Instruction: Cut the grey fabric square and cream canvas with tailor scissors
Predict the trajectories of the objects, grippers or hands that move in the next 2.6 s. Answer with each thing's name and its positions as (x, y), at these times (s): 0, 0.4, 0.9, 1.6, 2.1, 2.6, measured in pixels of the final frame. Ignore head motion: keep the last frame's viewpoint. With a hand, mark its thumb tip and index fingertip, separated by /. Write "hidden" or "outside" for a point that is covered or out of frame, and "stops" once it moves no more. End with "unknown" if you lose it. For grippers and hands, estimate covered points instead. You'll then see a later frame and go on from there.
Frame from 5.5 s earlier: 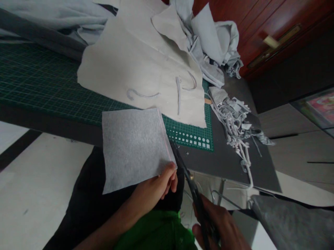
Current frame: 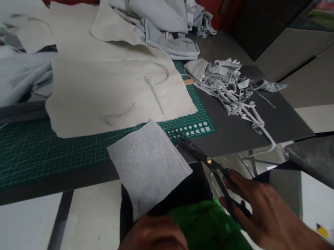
grey fabric square: (151, 164) (160, 164) (148, 171) (152, 118) (150, 115) (148, 113)
black tailor scissors: (212, 164) (217, 169) (227, 163) (173, 75) (170, 96) (173, 101)
right hand: (231, 198)/(224, 179) (236, 205)/(228, 188) (246, 201)/(242, 190) (182, 98)/(183, 89) (182, 105)/(183, 100) (188, 110)/(188, 105)

